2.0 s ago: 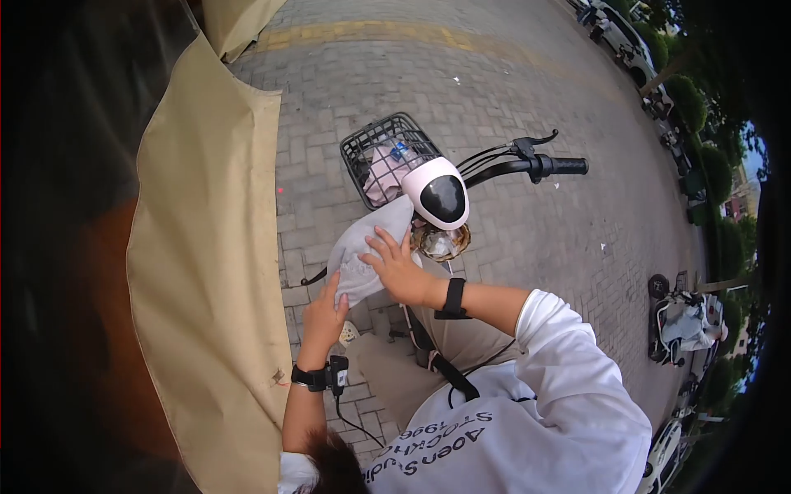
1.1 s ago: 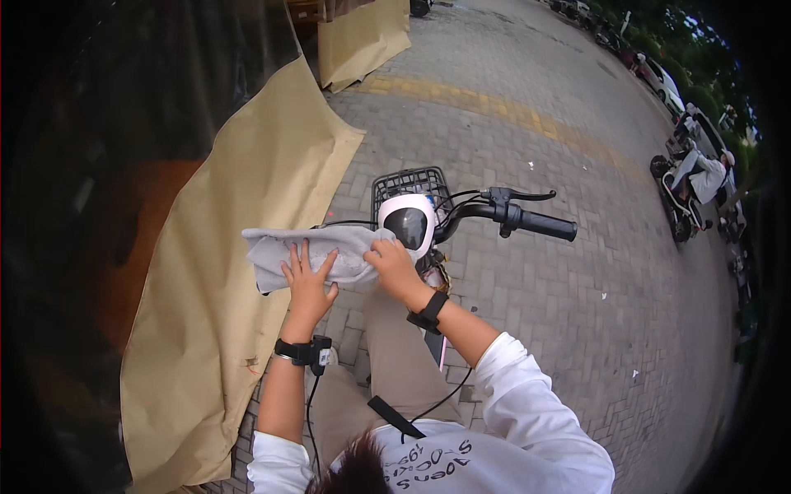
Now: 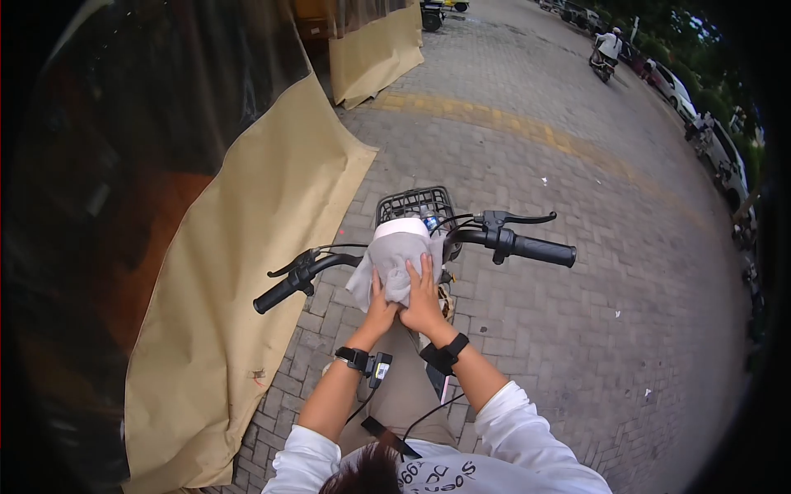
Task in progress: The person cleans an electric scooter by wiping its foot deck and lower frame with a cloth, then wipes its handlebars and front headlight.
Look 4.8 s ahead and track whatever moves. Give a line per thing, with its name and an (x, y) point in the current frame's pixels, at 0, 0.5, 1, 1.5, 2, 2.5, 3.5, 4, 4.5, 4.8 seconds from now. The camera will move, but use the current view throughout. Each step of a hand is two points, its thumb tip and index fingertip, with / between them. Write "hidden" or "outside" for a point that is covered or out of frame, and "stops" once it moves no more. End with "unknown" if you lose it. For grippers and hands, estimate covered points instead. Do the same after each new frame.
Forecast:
light grey cleaning cloth: (395, 264) (400, 234) (400, 251) (494, 217) (506, 233) (501, 235) (472, 224) (501, 224) (506, 241) (503, 238)
left hand: (398, 300)/(398, 274) (387, 251)/(382, 229) (380, 278)/(383, 261) (441, 250)/(463, 216) (493, 257)/(503, 225) (511, 275)/(500, 242) (474, 212)/(464, 206) (564, 253)/(538, 237) (513, 276)/(515, 251) (541, 262)/(541, 239)
right hand: (406, 305)/(409, 263) (400, 261)/(399, 222) (401, 289)/(397, 254) (524, 253)/(516, 233) (520, 268)/(534, 229) (519, 268)/(529, 238) (487, 223)/(486, 210) (558, 247)/(550, 243) (533, 280)/(533, 254) (565, 250)/(554, 241)

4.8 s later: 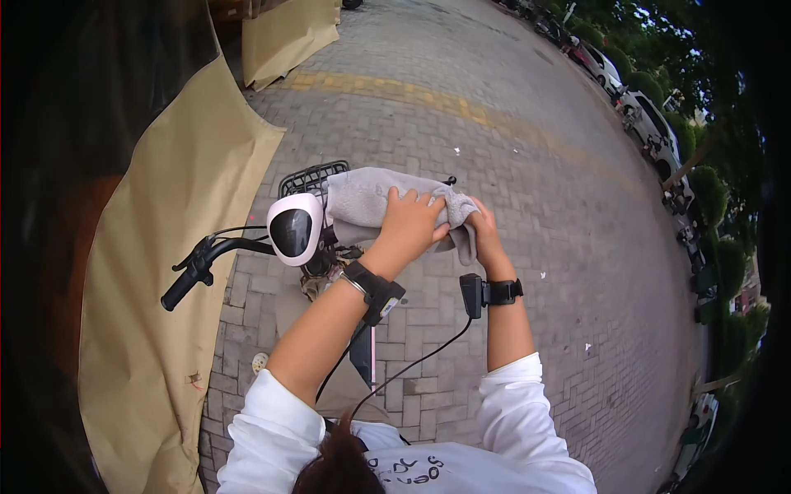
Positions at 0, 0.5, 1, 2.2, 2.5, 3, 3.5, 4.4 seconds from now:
light grey cleaning cloth: (395, 204) (404, 198) (412, 185) (346, 242) (295, 299) (215, 234) (239, 228) (213, 250)
left hand: (440, 226)/(438, 202) (436, 222)/(430, 209) (393, 198)/(391, 182) (327, 248)/(324, 240) (267, 295)/(269, 292) (231, 266)/(217, 242) (250, 249)/(253, 240) (201, 283)/(189, 257)
right hand: (466, 212)/(453, 203) (453, 220)/(468, 213) (438, 199)/(446, 163) (321, 282)/(328, 256) (286, 341)/(275, 314) (245, 289)/(241, 255) (246, 274)/(271, 234) (206, 283)/(190, 256)

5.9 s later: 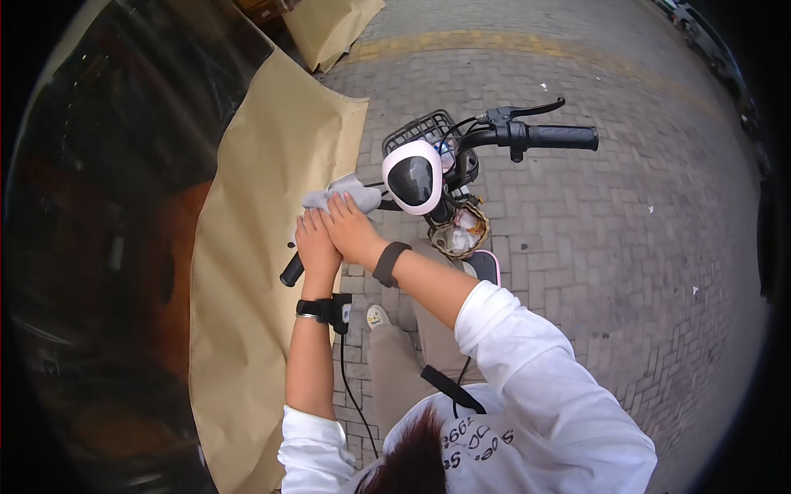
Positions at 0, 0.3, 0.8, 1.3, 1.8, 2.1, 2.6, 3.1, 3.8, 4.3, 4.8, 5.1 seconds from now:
light grey cleaning cloth: (336, 199) (345, 199) (331, 200) (313, 209) (295, 241) (321, 207) (338, 215) (324, 214) (310, 229) (300, 222) (293, 240) (289, 253)
left hand: (333, 233)/(315, 207) (335, 220)/(321, 202) (329, 217)/(320, 199) unknown
right hand: (332, 239)/(321, 208) (331, 228)/(320, 199) (346, 228)/(325, 201) (365, 231)/(333, 202) (346, 244)/(329, 219) (356, 241)/(329, 204) (346, 229)/(324, 189) (341, 247)/(319, 212) (307, 265)/(299, 248) (321, 255)/(307, 218) (296, 291)/(290, 263) (294, 280)/(284, 272)

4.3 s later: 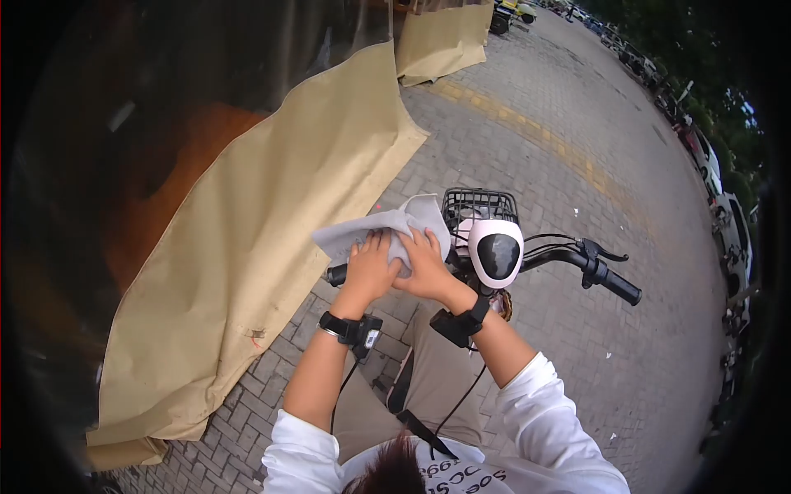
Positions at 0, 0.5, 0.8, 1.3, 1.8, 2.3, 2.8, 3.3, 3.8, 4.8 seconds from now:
light grey cleaning cloth: (386, 232) (356, 241) (347, 253) (402, 244) (421, 262) (530, 286) (602, 246) (542, 276) (440, 291) (388, 245)
left hand: (395, 262)/(385, 230) (339, 261)/(343, 267) (333, 281)/(330, 274) (416, 270)/(417, 235) (390, 276)/(407, 259) (496, 292)/(495, 276) (564, 232)/(548, 222) (531, 205)/(531, 203) (341, 211)/(353, 212) (375, 252)/(374, 238)
right hand: (390, 277)/(398, 234) (333, 293)/(340, 261) (342, 284)/(336, 270) (451, 271)/(454, 242) (427, 313)/(451, 272) (584, 286)/(582, 274) (671, 197)/(665, 188) (552, 309)/(567, 267) (482, 285)/(481, 273) (394, 246)/(402, 229)

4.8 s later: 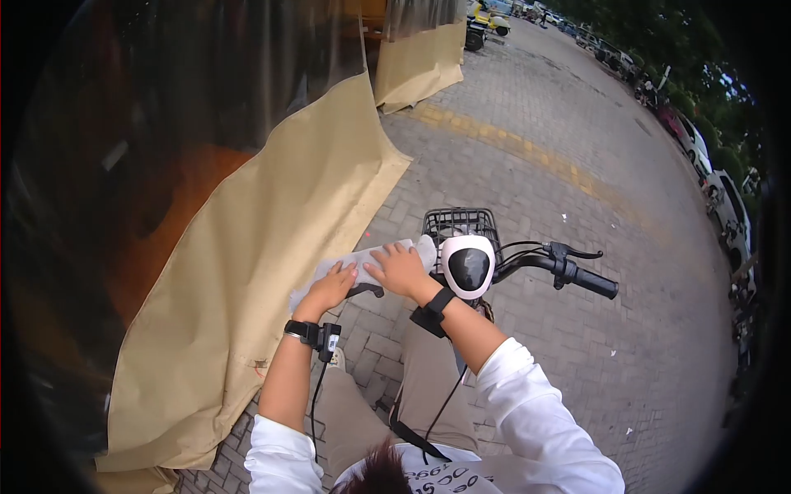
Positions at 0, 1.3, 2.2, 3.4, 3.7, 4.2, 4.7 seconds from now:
light grey cleaning cloth: (363, 268) (384, 267) (371, 279) (388, 269) (386, 261) (390, 244) (411, 249)
left hand: (353, 276)/(353, 263) (378, 297)/(354, 269) (325, 294)/(316, 282) (367, 279)/(363, 272) (392, 257)/(388, 251) (428, 272)/(428, 253) (422, 280)/(433, 271)
right hand: (367, 269)/(375, 253) (406, 280)/(406, 261) (350, 296)/(353, 286) (379, 288)/(389, 268) (396, 269)/(407, 256) (425, 282)/(431, 277) (430, 296)/(435, 289)

